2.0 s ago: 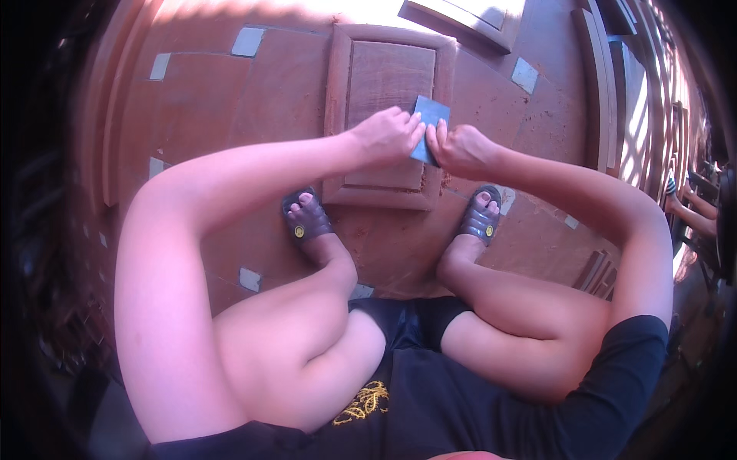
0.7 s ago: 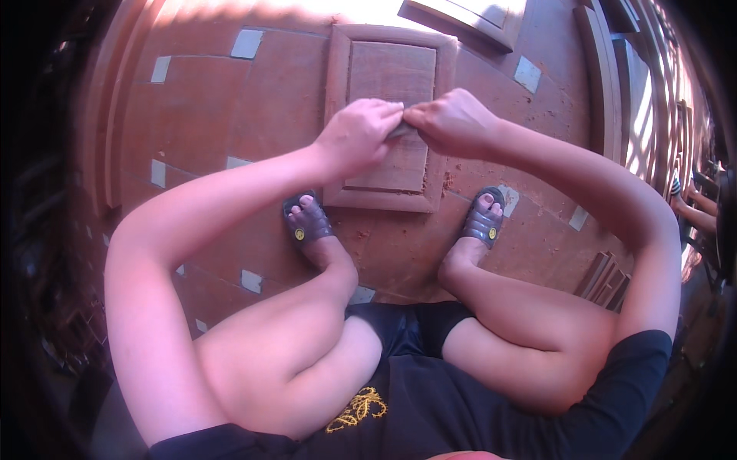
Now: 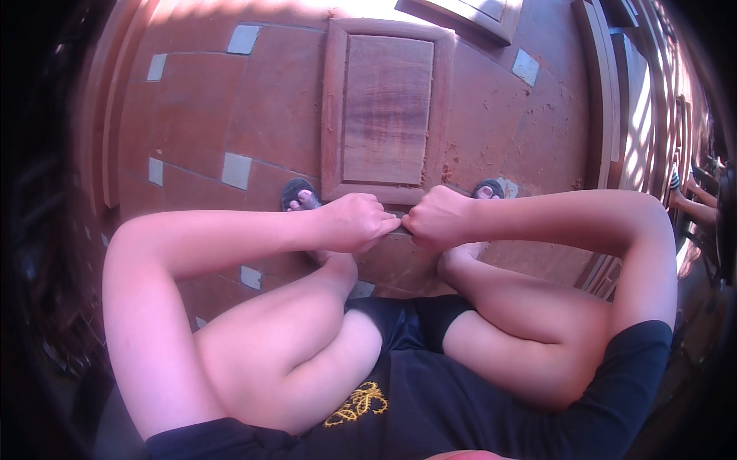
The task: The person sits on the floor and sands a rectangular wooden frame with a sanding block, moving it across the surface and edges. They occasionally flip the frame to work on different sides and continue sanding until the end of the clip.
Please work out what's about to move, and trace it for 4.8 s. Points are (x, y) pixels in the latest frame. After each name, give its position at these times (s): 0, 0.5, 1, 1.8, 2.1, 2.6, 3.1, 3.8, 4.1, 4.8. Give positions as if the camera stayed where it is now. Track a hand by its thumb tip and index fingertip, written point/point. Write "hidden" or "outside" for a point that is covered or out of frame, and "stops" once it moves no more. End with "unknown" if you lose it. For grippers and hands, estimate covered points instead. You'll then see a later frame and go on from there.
flat dark gray scraper: (401, 225) (475, 41) (457, 88) (469, 112) (450, 165) (434, 129) (372, 184) (431, 159) (411, 185) (428, 180)
left hand: (372, 234)/(393, 219) (385, 124)/(401, 96) (365, 142)/(388, 115) (358, 141)/(385, 116) (358, 141)/(386, 116) (421, 133)/(445, 97) (358, 186)/(379, 172) (423, 164)/(420, 165) (395, 188)/(402, 189) (407, 186)/(425, 181)
right hand: (416, 235)/(421, 224) (473, 45)/(468, 60) (451, 104)/(445, 112) (464, 136)/(454, 152) (449, 189)/(447, 195) (446, 146)/(455, 154) (388, 190)/(391, 184) (453, 167)/(456, 167) (429, 188)/(430, 185) (454, 181)/(456, 181)

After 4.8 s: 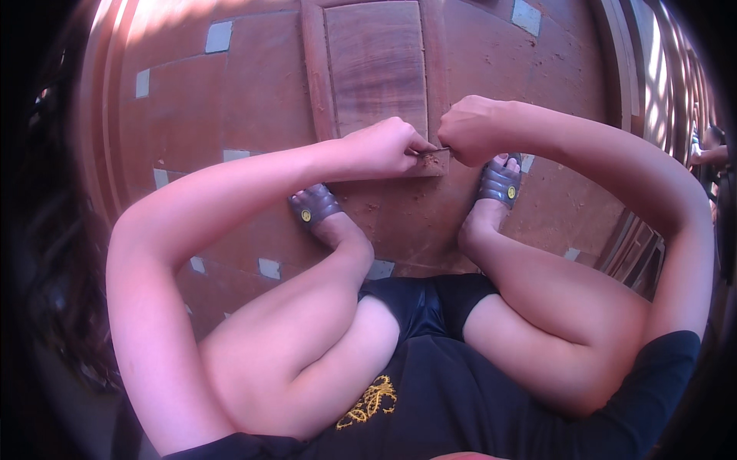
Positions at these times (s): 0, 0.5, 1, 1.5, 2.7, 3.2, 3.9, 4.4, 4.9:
rectangular wooden framed panel: (377, 77) (377, 77) (378, 76) (360, 61) (253, 2) outside outside outside outside
flat dark gray scraper: (434, 151) outside (444, 5) outside outside hidden hidden hidden hidden
left hand: (411, 160)/(431, 152) (325, 18)/(302, 21) (318, 17)/(312, 28) (264, 19)/(276, 28) (188, 26)/outside unknown
right hand: (463, 149)/(465, 149) outside (455, 5)/(440, 16) outside unknown

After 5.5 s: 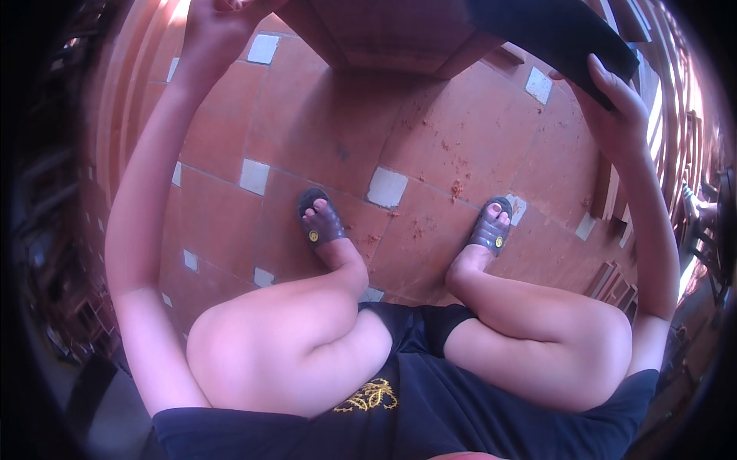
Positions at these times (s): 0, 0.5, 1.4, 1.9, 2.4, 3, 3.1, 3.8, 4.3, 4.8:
rectangular wooden framed panel: (391, 23) (378, 26) (407, 35) (413, 112) (411, 131) stops
flat dark gray scraper: (558, 37) (525, 12) (529, 27) (477, 49) (451, 65) (432, 58) (409, 55) (351, 107) (360, 159) (358, 180)
right hand: (568, 79)/(564, 46) (543, 32)/outside (562, 55)/(561, 36) (497, 49)/(499, 49) (467, 58)/(472, 65) (435, 56)/(448, 60) (405, 65)/(409, 61) (370, 131)/(371, 122) (379, 169)/(369, 154) (377, 181)/(373, 170)

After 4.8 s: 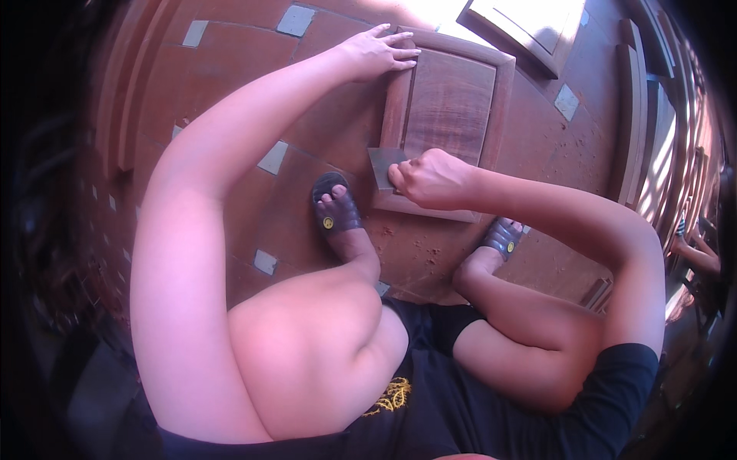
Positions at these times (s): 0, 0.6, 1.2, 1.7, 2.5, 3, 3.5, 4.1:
flat dark gray scraper: (389, 169) (392, 101) (382, 169) (388, 156) (402, 75) (399, 103) (397, 129) (401, 51)
left hand: (377, 66)/(410, 63) (385, 59)/(414, 63) (383, 59)/(411, 63) (401, 52)/(407, 61) (373, 42)/(391, 35) (351, 113)/(389, 81) (380, 137)/(391, 117) (385, 54)/(398, 46)
right hand: (409, 173)/(407, 161) (406, 128)/(401, 111) (406, 174)/(398, 160) (402, 168)/(403, 157) (412, 100)/(415, 89) (405, 113)/(399, 113) (417, 152)/(415, 136) (417, 76)/(417, 70)

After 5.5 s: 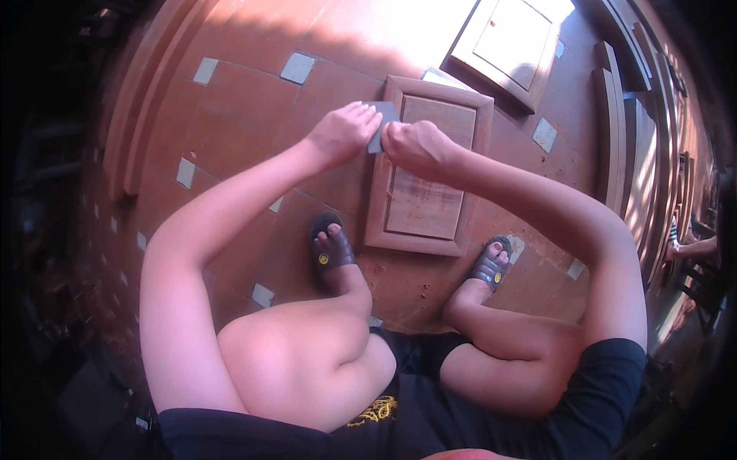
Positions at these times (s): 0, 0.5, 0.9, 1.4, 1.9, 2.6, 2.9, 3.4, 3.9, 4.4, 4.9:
flat dark gray scraper: (381, 127) (381, 179) (385, 101) (389, 173) (389, 121) (386, 178) (384, 136) (389, 157) (387, 207) (386, 150) (390, 173)
left hand: (365, 138)/(374, 123) (366, 185)/(372, 162) (372, 104)/(383, 94) (375, 172)/(387, 156) (369, 114)/(383, 107) (369, 174)/(381, 159) (365, 136)/(377, 120) (367, 158)/(379, 143) (366, 214)/(368, 204) (366, 153)/(367, 142) (371, 170)/(384, 152)
right hand: (400, 151)/(402, 145) (400, 206)/(403, 201) (398, 120)/(400, 110) (408, 177)/(400, 154) (402, 124)/(404, 117) (403, 177)/(404, 167) (400, 134)/(400, 125) (404, 157)/(409, 153) (402, 204)/(397, 190) (399, 147)/(388, 128) (406, 172)/(405, 158)

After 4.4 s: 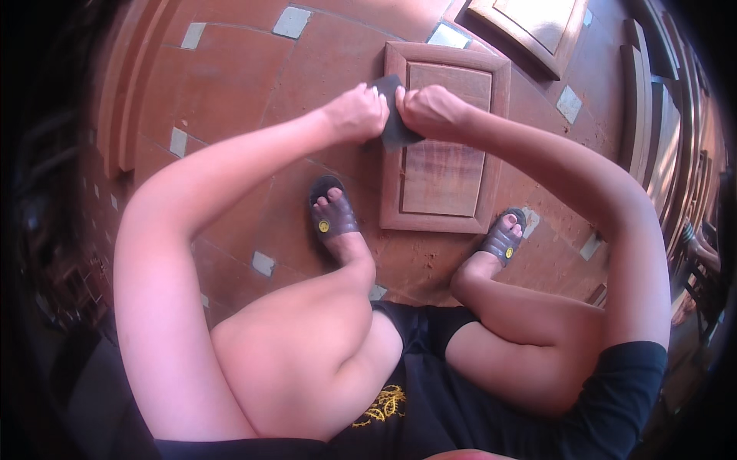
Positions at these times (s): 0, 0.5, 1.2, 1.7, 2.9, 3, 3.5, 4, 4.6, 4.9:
flat dark gray scraper: (395, 112) (399, 137) (397, 125) (486, 32) (524, 87) (520, 103) (517, 74) (507, 168) (480, 128) (472, 200)
left hand: (373, 115)/(374, 103) (378, 134)/(393, 114) (369, 130)/(380, 105) (416, 117)/(434, 88) unknown
right hand: (411, 109)/(398, 87) (417, 137)/(416, 122) (420, 127)/(416, 110) (480, 34)/(475, 44) (516, 91)/(510, 99) (514, 108)/(507, 117) (509, 79)/(507, 90) (504, 169)/(495, 177) (483, 138)/(476, 113) (480, 213)/(462, 187)

